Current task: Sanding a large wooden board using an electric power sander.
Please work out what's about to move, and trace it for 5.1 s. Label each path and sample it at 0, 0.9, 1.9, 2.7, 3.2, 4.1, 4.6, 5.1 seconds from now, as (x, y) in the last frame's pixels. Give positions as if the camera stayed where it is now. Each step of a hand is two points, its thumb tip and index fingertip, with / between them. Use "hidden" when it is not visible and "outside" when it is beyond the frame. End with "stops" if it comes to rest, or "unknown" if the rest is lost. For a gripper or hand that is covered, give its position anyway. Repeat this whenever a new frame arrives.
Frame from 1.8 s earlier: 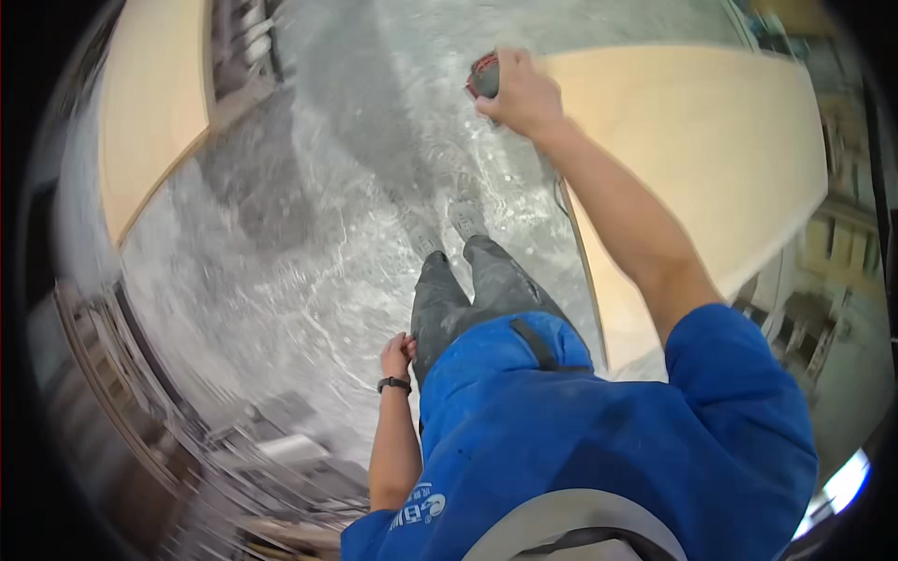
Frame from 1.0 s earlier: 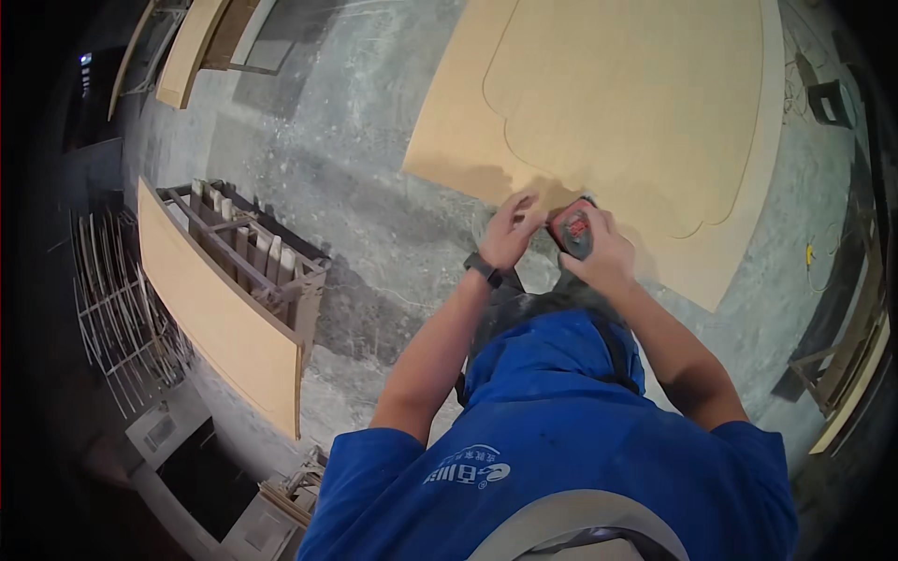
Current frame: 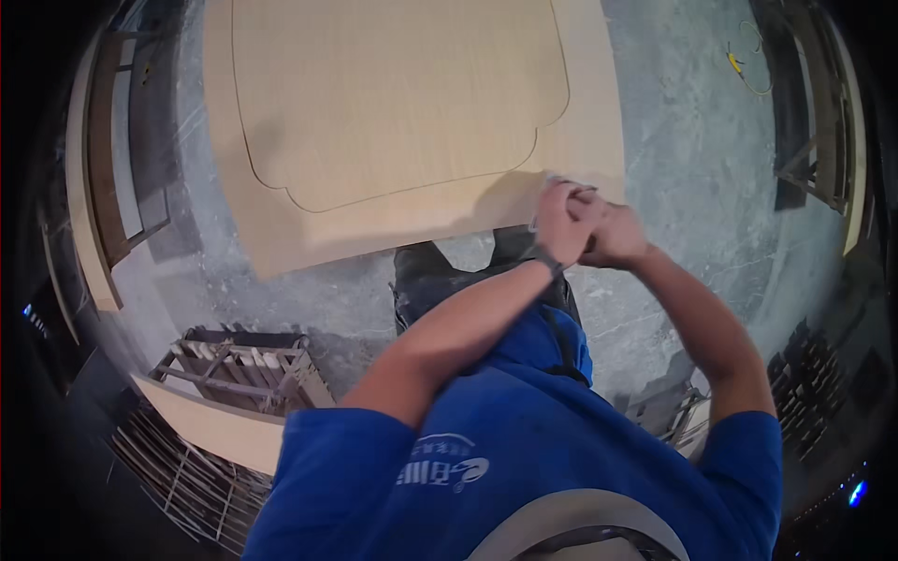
red and gray corded power sander: (577, 208) (341, 181) (480, 220) (530, 163) (553, 92) (588, 116) (356, 209) (310, 223)
left hand: (597, 204)/(582, 195) (324, 157)/(334, 158) (477, 209)/(478, 205) (526, 143)/(521, 141) (558, 63)/(553, 75) (600, 88)/(587, 92) (365, 194)/(362, 189) (296, 198)/(304, 191)
right hand: (575, 249)/(563, 203) (333, 213)/(327, 174) (474, 256)/(463, 216) (513, 201)/(515, 159) (550, 122)/(544, 75) (576, 140)/(580, 90) (347, 243)/(345, 188) (309, 249)/(307, 220)

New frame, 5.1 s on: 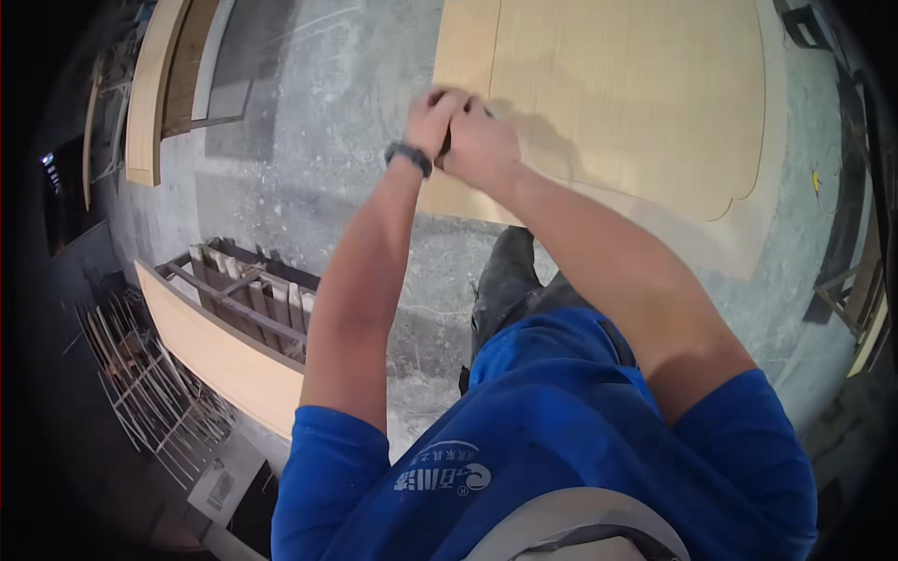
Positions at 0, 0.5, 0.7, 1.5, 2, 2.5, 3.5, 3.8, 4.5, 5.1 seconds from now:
red and gray corded power sander: (460, 129) (617, 216) (696, 234) (543, 202) (739, 284) (789, 312) (786, 300) (781, 307) (812, 222) (798, 240)
left hand: (458, 94)/(464, 94) (616, 205)/(610, 191) (573, 242)/(568, 240) (421, 210)/(444, 212) (658, 267)/(662, 246) (729, 302)/(741, 281) (689, 302)/(680, 290) (725, 291)/(700, 293) (810, 182)/(806, 157) (817, 186)/(818, 166)
right hand: (449, 157)/(457, 124) (596, 240)/(622, 192) (694, 243)/(725, 219) (519, 237)/(519, 195) (730, 292)/(749, 275) (798, 319)/(793, 306) (797, 298)/(789, 287) (789, 303)/(783, 285) (819, 222)/(814, 203) (807, 236)/(800, 221)

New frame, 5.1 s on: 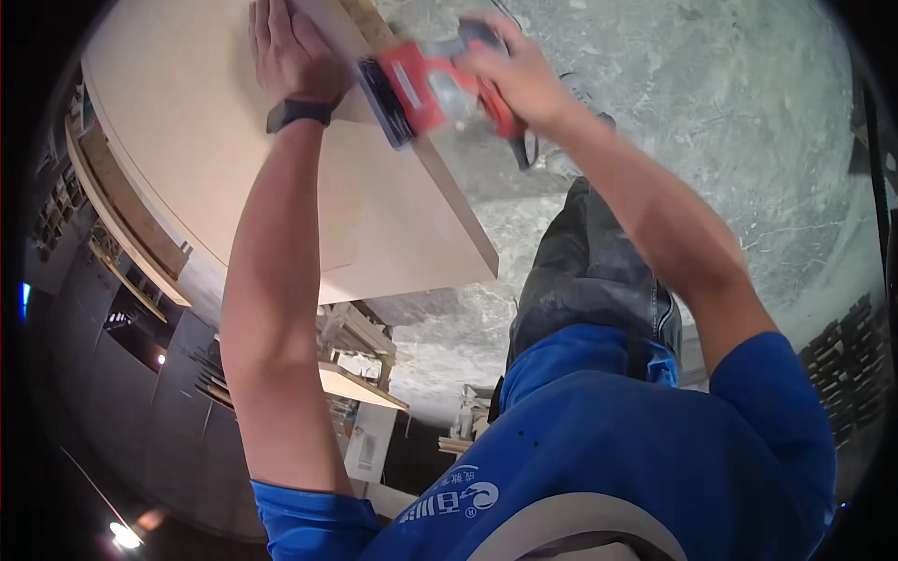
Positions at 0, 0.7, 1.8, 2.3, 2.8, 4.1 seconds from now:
red and gray corded power sander: (432, 88) (521, 233) (427, 147) outside outside hidden
left hand: (299, 11)/outside (281, 8)/outside outside unknown
right hand: (461, 57)/(462, 29) (542, 231)/(544, 194) (450, 154)/(452, 109) outside unknown

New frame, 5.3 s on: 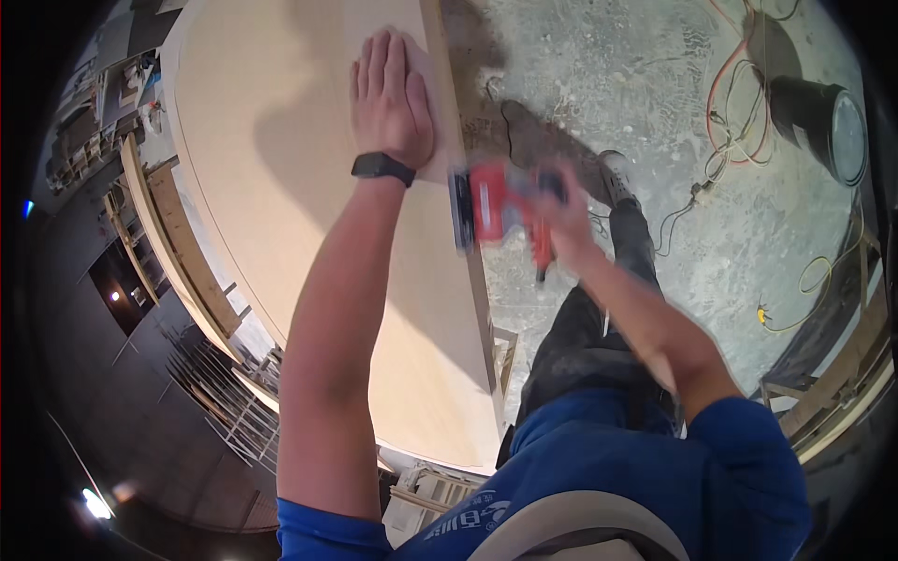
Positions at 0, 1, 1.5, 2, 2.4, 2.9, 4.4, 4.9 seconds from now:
red and gray corded power sander: (505, 205) outside (501, 125) outside outside outside outside outside
left hand: (417, 74)/(400, 33) outside outside outside outside outside outside outside
right hand: (528, 200)/(536, 170) outside (528, 118)/(539, 92) outside outside outside unknown

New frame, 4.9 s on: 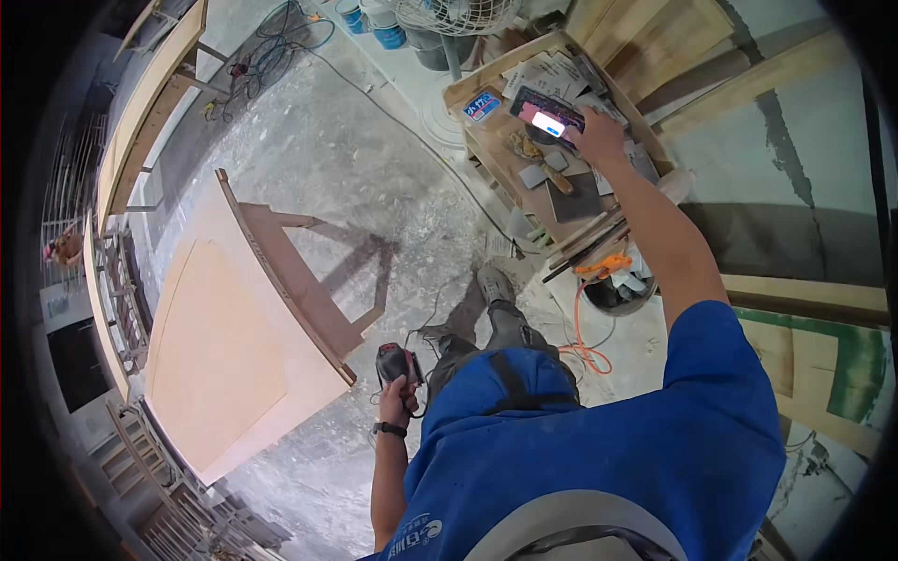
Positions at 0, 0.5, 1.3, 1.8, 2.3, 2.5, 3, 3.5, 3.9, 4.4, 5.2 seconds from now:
red and gray corded power sander: (397, 367) (400, 370) (403, 376) (415, 329) (426, 336) (384, 364) (308, 347) (264, 273) (295, 333) (310, 296) (277, 247)
left hand: (400, 375)/(406, 381) (406, 378)/(411, 383) (409, 384)/(413, 389) (435, 354)/(438, 357) (468, 401)/(441, 374) (436, 440)/(427, 428) (393, 472)/(385, 468) (324, 423)/(313, 418) (270, 359)/(253, 355) (260, 349)/(242, 341) (266, 352)/(246, 342)
right hand: (569, 129)/(579, 105) (572, 134)/(588, 104) (547, 129)/(565, 90) (418, 350)/(427, 301) (442, 340)/(440, 318) (400, 356)/(397, 355) (309, 347)/(293, 321) (258, 277)/(256, 252) (298, 344)/(297, 311) (311, 306)/(313, 272) (278, 249)/(267, 220)

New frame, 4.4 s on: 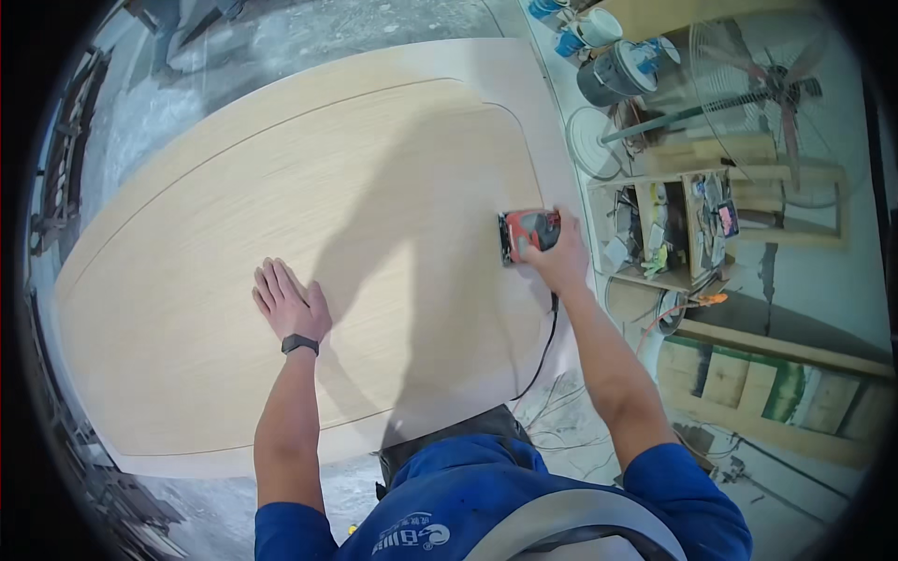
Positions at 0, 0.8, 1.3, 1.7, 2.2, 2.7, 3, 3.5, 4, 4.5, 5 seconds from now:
red and gray corded power sander: (529, 234) (505, 144) (511, 150) (537, 213) (551, 273) (528, 287) (543, 265) (516, 159) (504, 143) (488, 137) (471, 116)
left hand: (311, 285)/(273, 260) (321, 293)/(285, 265) (319, 291)/(284, 263) (321, 270)/(290, 246) (327, 258)/(298, 235) (322, 258)/(294, 236) (320, 270)/(291, 246) (323, 286)/(291, 261) (322, 291)/(291, 266) (324, 291)/(292, 266) (331, 296)/(297, 269)
right hand: (528, 247)/(559, 207) (518, 150)/(519, 104) (519, 152)/(533, 111) (543, 218)/(565, 181) (553, 281)/(582, 252) (530, 289)/(571, 272) (547, 272)/(579, 242) (525, 162)/(535, 122) (523, 151)/(513, 105) (492, 137)/(508, 98) (474, 117)/(483, 75)

